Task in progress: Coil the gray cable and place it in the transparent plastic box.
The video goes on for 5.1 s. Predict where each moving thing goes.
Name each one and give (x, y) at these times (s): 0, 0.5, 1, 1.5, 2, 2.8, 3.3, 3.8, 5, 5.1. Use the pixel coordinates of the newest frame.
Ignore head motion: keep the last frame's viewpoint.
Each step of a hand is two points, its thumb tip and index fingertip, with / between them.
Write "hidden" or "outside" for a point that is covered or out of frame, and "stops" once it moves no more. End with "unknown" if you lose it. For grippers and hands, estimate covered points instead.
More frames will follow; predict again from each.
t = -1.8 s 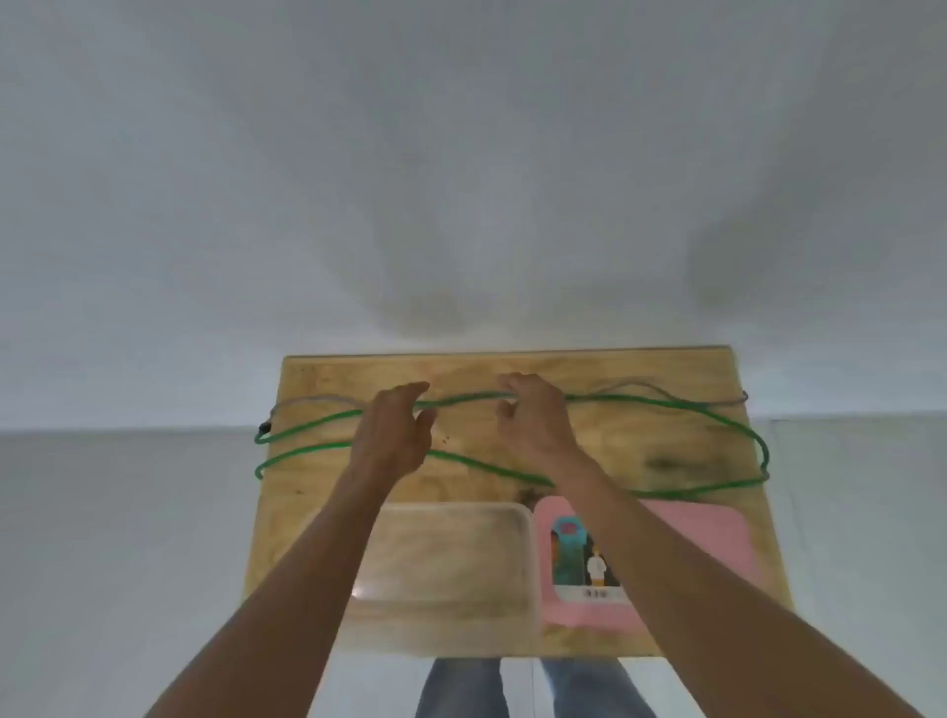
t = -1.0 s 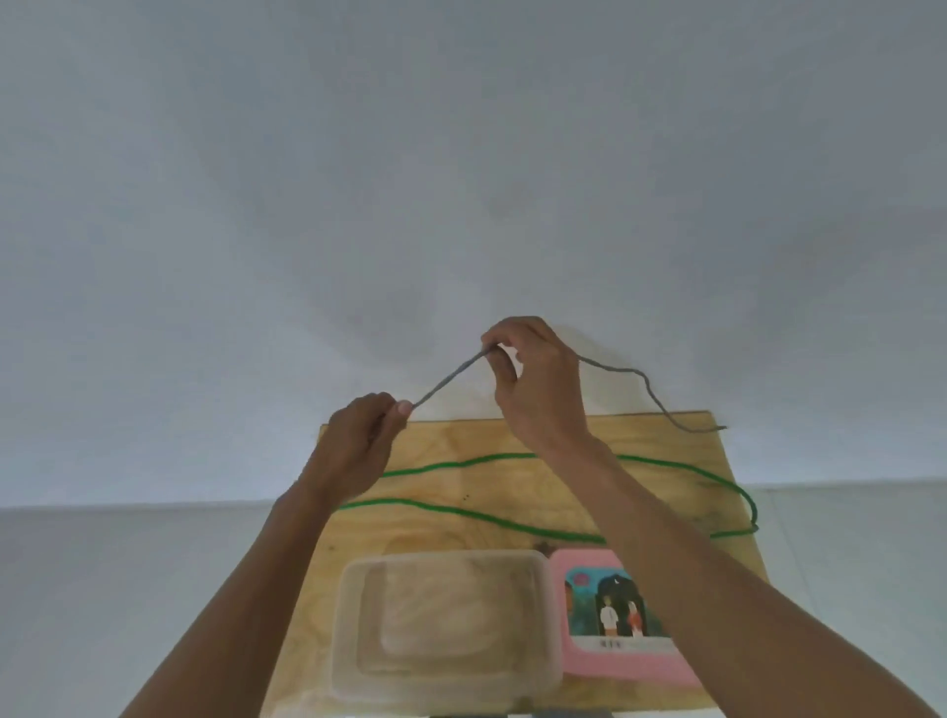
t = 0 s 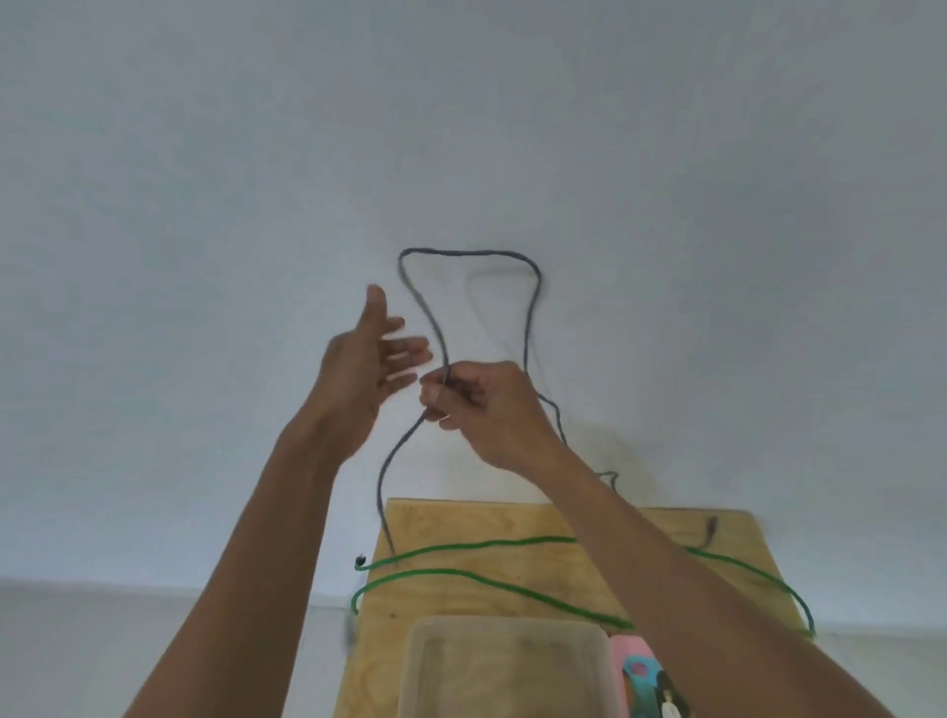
gray cable: (496, 253) (490, 307) (504, 437) (595, 408) (600, 410) (556, 376) (541, 428) (506, 375) (554, 345) (552, 337)
left hand: (376, 290)/(415, 330) (346, 416)/(358, 455) (416, 417)/(414, 463) (546, 440)/(572, 472) (567, 387)/(605, 404) (511, 358)/(535, 398) (547, 363)/(584, 390) (513, 330)/(535, 343) (543, 300)/(577, 301) (542, 294)/(574, 294)
right hand: (428, 388)/(424, 391) (409, 376)/(434, 407) (479, 350)/(461, 344) (536, 304)/(519, 292) (538, 324)/(526, 323) (519, 378)/(525, 388) (527, 372)/(517, 386) (530, 430)/(549, 458) (535, 409)/(547, 444) (528, 414)/(538, 441)

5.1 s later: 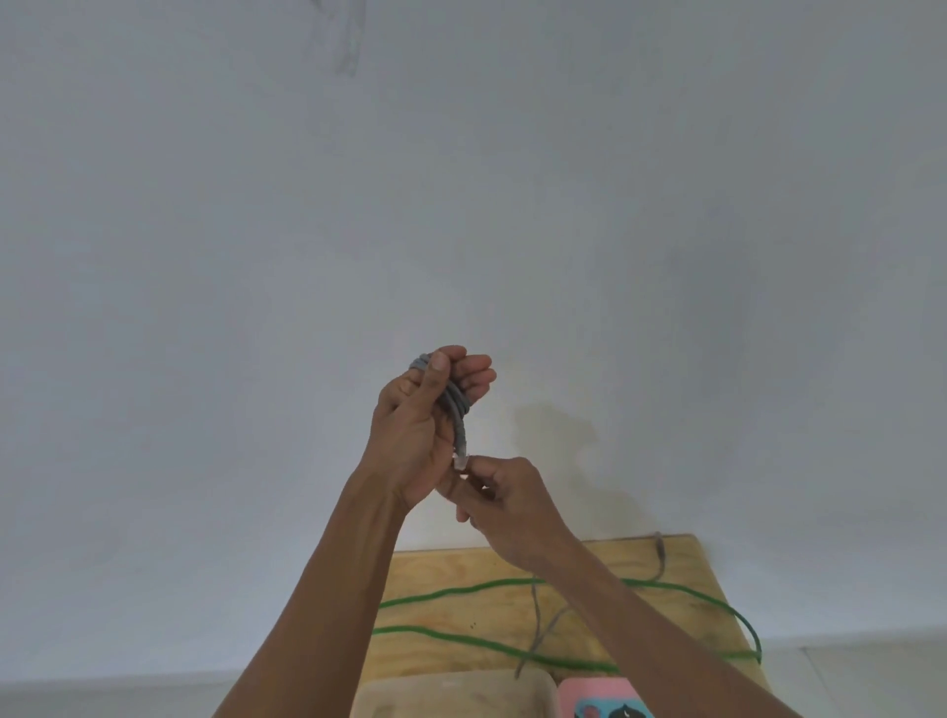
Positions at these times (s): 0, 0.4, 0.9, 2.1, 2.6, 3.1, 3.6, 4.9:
gray cable: (451, 398) (430, 411) (493, 468) (464, 427) (442, 417) (466, 427) (418, 389) (504, 448)
left hand: (441, 358)/(469, 357) (446, 391)/(464, 396) (492, 413)/(532, 458) (466, 380)/(496, 397) (458, 410)/(480, 449) (450, 378)/(514, 408) (431, 378)/(460, 390) (473, 386)/(549, 457)
right hand: (435, 472)/(443, 499) (459, 435)/(484, 459) (468, 395)/(475, 400) (477, 419)/(488, 453) (462, 449)/(485, 467) (475, 418)/(477, 445) (453, 470)/(468, 491) (488, 380)/(496, 400)

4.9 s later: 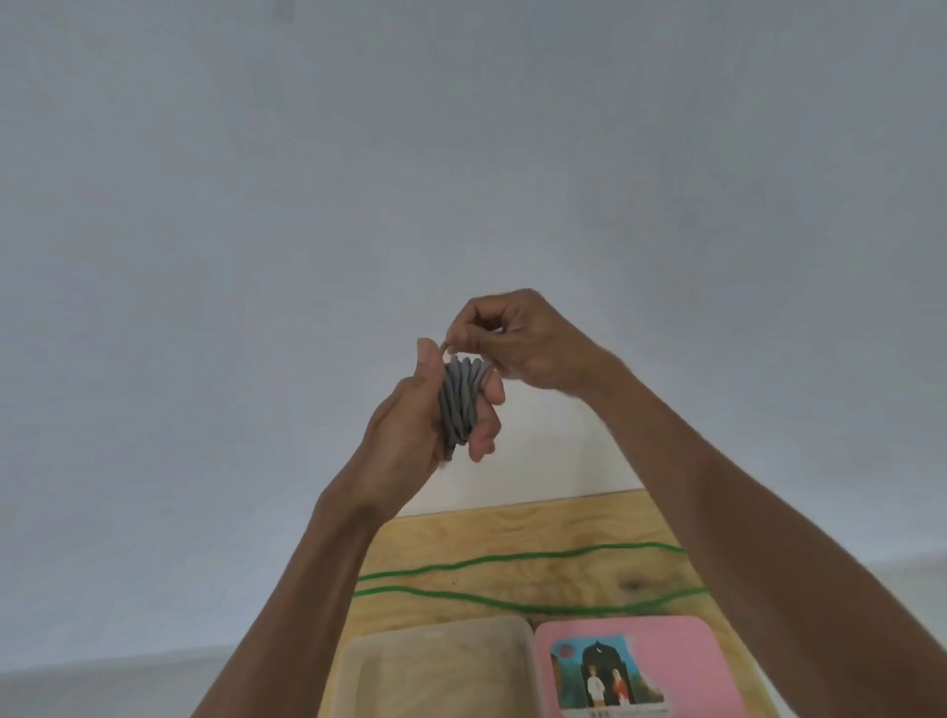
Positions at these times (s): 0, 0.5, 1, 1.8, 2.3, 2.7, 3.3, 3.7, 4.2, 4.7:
gray cable: (460, 397) (430, 373) (437, 371) (423, 377) (416, 381) (416, 388) (388, 399) (410, 406) (414, 404) (413, 397)
left hand: (424, 335)/(503, 403) (379, 313)/(442, 413) (431, 306)/(437, 406) (356, 319)/(363, 386) (358, 325)/(361, 383) (364, 330)/(360, 389) (360, 328)/(389, 379) (369, 332)/(386, 399) (370, 342)/(392, 409) (372, 344)/(386, 408)
right hand: (444, 334)/(453, 354) (449, 339)/(439, 371) (475, 315)/(442, 400) (433, 344)/(422, 342) (418, 346)/(411, 354) (414, 375)/(389, 370) (390, 400)/(384, 382) (420, 339)/(423, 354) (409, 416)/(406, 354) (415, 404)/(401, 380)

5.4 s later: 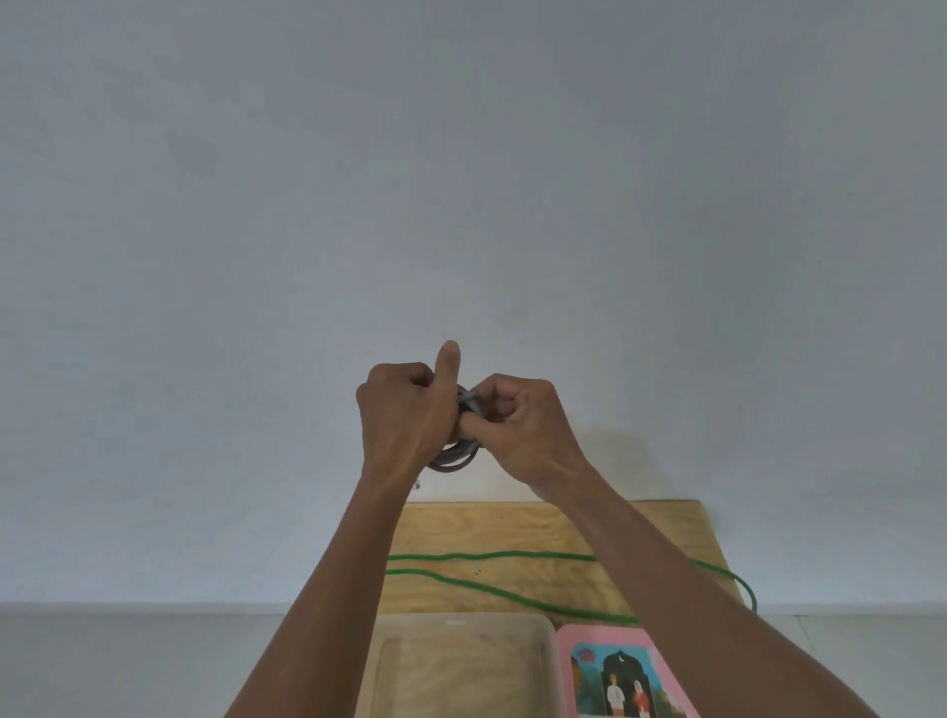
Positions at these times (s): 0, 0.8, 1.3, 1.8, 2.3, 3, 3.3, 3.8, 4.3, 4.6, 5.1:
gray cable: (462, 415) (455, 417) (447, 406) (444, 410) (442, 416) (450, 432) (443, 470) (420, 526) (403, 600) (422, 640) (407, 660)
left hand: (448, 340)/(432, 412) (431, 336)/(436, 401) (408, 348)/(426, 392) (390, 371)/(421, 399) (396, 361)/(423, 402) (416, 372)/(421, 421) (403, 412)/(417, 456) (386, 471)/(385, 518) (388, 537)/(400, 586) (358, 594)/(376, 599) (373, 650)/(372, 613)
right hand: (456, 426)/(460, 413) (442, 404)/(455, 383) (442, 394)/(469, 372) (430, 401)/(456, 384) (427, 422)/(431, 387) (441, 446)/(435, 403) (438, 485)/(438, 436) (413, 540)/(413, 497) (417, 596)/(425, 561) (441, 634)/(446, 603) (421, 660)/(426, 631)

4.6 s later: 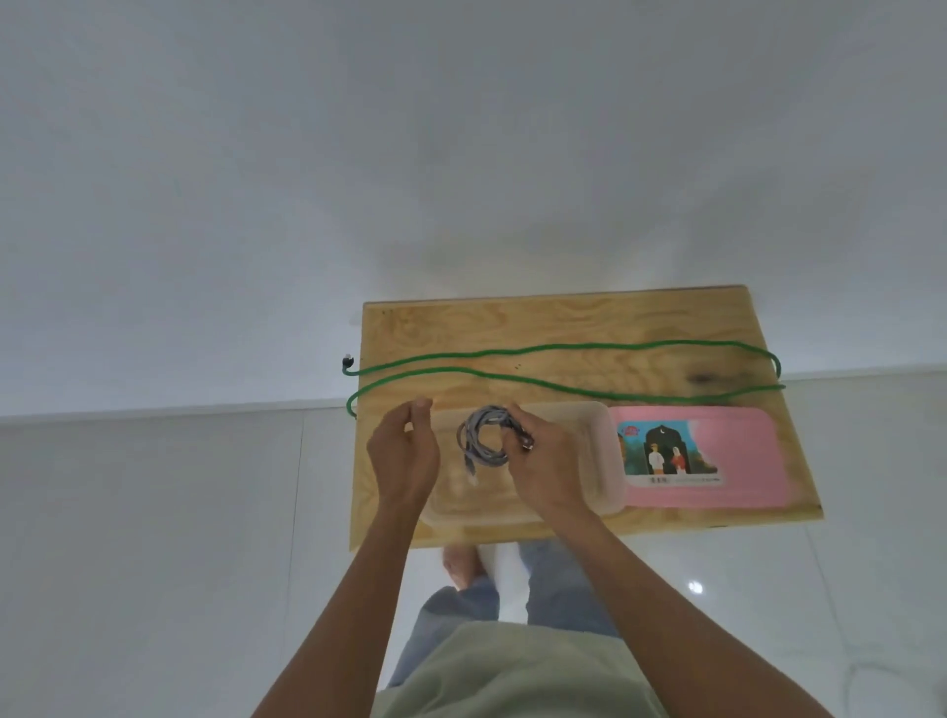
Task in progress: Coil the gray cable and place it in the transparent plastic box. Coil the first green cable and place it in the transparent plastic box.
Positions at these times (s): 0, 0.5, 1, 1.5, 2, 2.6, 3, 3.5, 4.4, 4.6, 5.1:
gray cable: (488, 437) (461, 450) (455, 446) (454, 451) stops
green cable with black plugs: (555, 346) (555, 346) (555, 346) (555, 346) (555, 346) (555, 346) (555, 346) (578, 343) (594, 81) outside outside
left hand: (416, 399)/(432, 402) (436, 447)/(423, 415) (433, 452)/(422, 419) (428, 452)/(422, 419) (428, 452)/(420, 420) (412, 440)/(408, 413) (451, 359)/(446, 342) (500, 355)/(501, 345) (469, 189)/(469, 219) (435, 142)/(452, 187) outside/(528, 17)
right hand: (509, 431)/(509, 402) (478, 450)/(475, 425) (450, 450)/(466, 434) (444, 472)/(461, 437) (442, 481)/(463, 435) (472, 485)/(490, 422) (557, 374)/(556, 360) (590, 356)/(578, 343) (602, 88)/(614, 94) (615, 37)/(627, 28) (546, 232)/(534, 239)

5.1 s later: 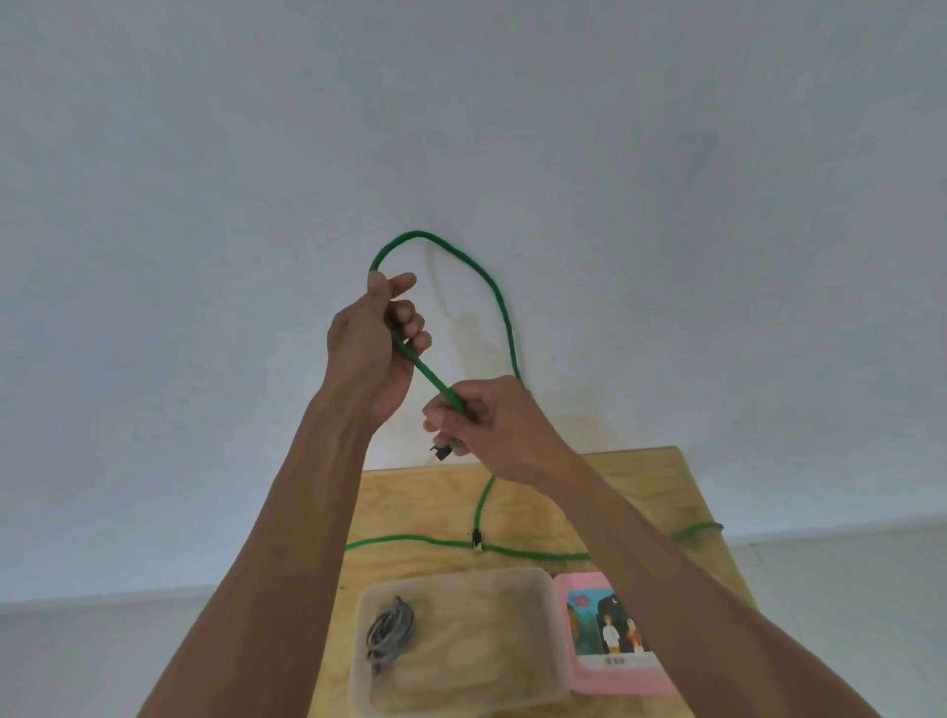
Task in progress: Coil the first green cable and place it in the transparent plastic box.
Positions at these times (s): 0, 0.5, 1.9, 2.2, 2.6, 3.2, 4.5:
green cable with black plugs: (481, 271) (479, 233) (475, 214) (468, 237) (458, 297) (459, 327) (467, 268)
left hand: (378, 277)/(414, 288) (428, 295)/(461, 309) (465, 263)/(474, 271) (503, 290)/(527, 290) (449, 238)/(476, 228) (435, 244)/(458, 245) (471, 222)/(493, 211)
right hand: (436, 416)/(430, 420) (463, 336)/(457, 323) (470, 213)/(465, 202) (458, 235)/(447, 218) (485, 334)/(473, 342) (460, 338)/(460, 352) (499, 293)/(481, 309)

